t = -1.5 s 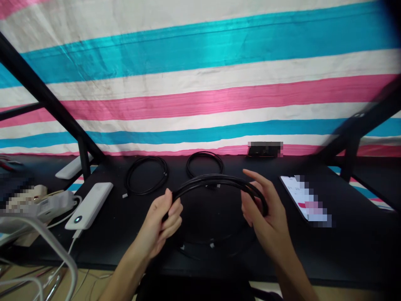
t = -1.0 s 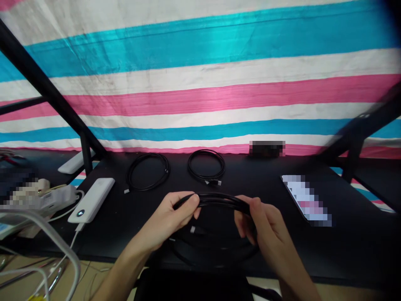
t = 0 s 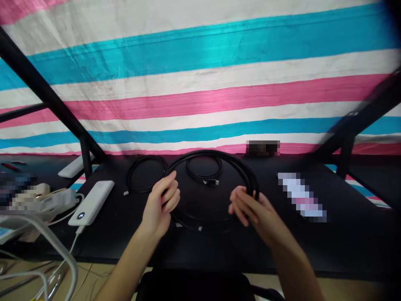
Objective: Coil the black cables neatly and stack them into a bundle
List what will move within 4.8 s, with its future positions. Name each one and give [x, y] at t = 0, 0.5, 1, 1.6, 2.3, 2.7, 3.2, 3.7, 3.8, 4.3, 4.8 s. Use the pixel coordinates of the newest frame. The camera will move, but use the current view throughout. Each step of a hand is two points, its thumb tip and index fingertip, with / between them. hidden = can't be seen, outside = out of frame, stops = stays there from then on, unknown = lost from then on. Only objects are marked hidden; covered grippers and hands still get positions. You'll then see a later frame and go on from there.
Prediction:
black coiled cable: [210, 189] [208, 175] [203, 163] [202, 164] [201, 167] stops
black coiled cable: [147, 174] [147, 174] [147, 174] [147, 174] [145, 177] [143, 201] [166, 218] [171, 230] [168, 232] [159, 221] [164, 204]
left hand: [177, 173]/[163, 193] [193, 178]/[188, 183] [188, 167]/[188, 166] [187, 174]/[188, 167] [165, 184]/[163, 186] [177, 207]/[179, 213] [157, 201]/[153, 195] [162, 198]/[159, 205] [166, 200]/[162, 207] [160, 217]/[159, 232] [139, 192]/[147, 204]
right hand: [234, 191]/[227, 202] [220, 182]/[216, 186] [221, 162]/[219, 159] [216, 167]/[217, 160] [228, 164]/[227, 160] [193, 182]/[190, 177] [195, 198]/[186, 198] [195, 208]/[191, 202] [195, 203]/[190, 200] [224, 209]/[211, 211] [236, 205]/[229, 203]

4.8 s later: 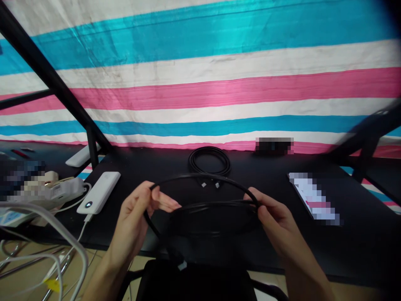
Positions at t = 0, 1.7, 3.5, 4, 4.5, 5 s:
black coiled cable: [202, 209] [229, 181] [202, 184] [198, 202] hidden [238, 207]
left hand: [151, 186]/[158, 199] [146, 151]/[156, 160] [113, 156]/[121, 162] [78, 166]/[82, 176] [171, 183]/[184, 182] [217, 185]/[218, 189]
right hand: [253, 205]/[243, 202] [371, 157]/[356, 158] unknown

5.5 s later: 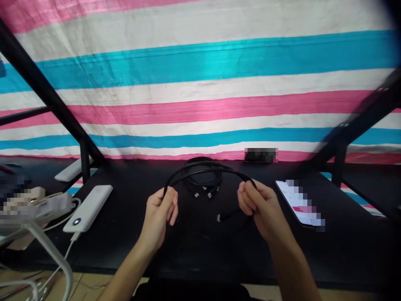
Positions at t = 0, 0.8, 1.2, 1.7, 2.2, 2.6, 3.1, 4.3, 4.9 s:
black coiled cable: [210, 201] [213, 195] [218, 195] [208, 206] [201, 206] [206, 219] [207, 221] [206, 212] [201, 223]
left hand: [173, 185]/[172, 207] [184, 204]/[169, 180] [173, 198]/[175, 191] [164, 204]/[166, 218] [175, 200]/[177, 211] [193, 203]/[196, 184] [193, 193]/[193, 194] [179, 190]/[185, 205] [204, 209]/[207, 210]
right hand: [241, 181]/[237, 195] [254, 187]/[252, 206] [256, 191]/[255, 213] [242, 192]/[235, 198] [225, 200]/[216, 206] [221, 218]/[213, 227] [220, 204]/[213, 208] [223, 197]/[224, 181] [212, 207]/[201, 197]

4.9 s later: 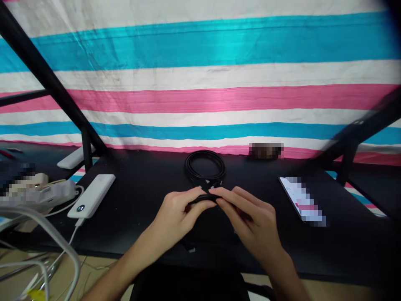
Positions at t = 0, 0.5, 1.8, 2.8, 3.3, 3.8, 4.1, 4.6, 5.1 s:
black coiled cable: [208, 216] [222, 202] [213, 179] [206, 164] stops
left hand: [211, 202]/[214, 203] [207, 190]/[192, 210] [208, 191]/[202, 196] [191, 176]/[190, 172] [170, 169]/[171, 170] [176, 177]/[178, 178] stops
right hand: [220, 200]/[209, 189] [258, 185]/[252, 197] [224, 187]/[228, 186] [222, 168]/[220, 167] [236, 175]/[236, 172] [233, 176]/[235, 171] stops

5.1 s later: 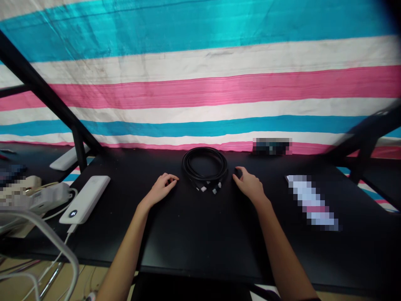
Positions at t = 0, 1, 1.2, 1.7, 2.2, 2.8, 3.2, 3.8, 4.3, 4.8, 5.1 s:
black coiled cable: [204, 167] [204, 166] [204, 166] [160, 172] [138, 168] [142, 168] stops
black coiled cable: [204, 165] [204, 164] [204, 164] [159, 170] [137, 165] [129, 162] [108, 154] [158, 162] [200, 187] [204, 189] [205, 192]
black coiled cable: [204, 169] [204, 168] [204, 169] [160, 174] [139, 170] stops
left hand: [176, 181]/[179, 180] [229, 179]/[223, 168] [225, 182]/[216, 172] [178, 184]/[171, 178] [147, 178]/[147, 170] [144, 162]/[144, 162] [104, 153]/[111, 149] [135, 163]/[146, 156] [188, 191]/[191, 181] [192, 193]/[203, 203] [216, 209]/[221, 225]
right hand: [234, 175]/[237, 169] [234, 175]/[236, 169] [234, 175]/[236, 169] [234, 175]/[236, 169] [234, 175]/[236, 168] [234, 175]/[235, 169] [234, 175]/[236, 169] [229, 170]/[227, 171] [227, 164]/[214, 167] [224, 166]/[215, 162] [222, 166]/[214, 169]

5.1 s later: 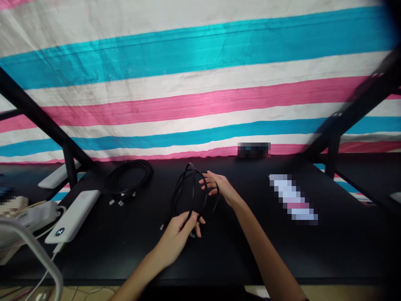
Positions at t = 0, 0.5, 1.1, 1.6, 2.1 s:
black coiled cable: [193, 197] [189, 197] [187, 208] [187, 210] [185, 211]
left hand: [197, 212]/[205, 227] [186, 208]/[188, 219] [196, 218]/[201, 217] [200, 229]/[206, 233] [195, 231]/[202, 235]
right hand: [207, 172]/[200, 175] [206, 175]/[201, 176] [205, 179]/[201, 180] stops

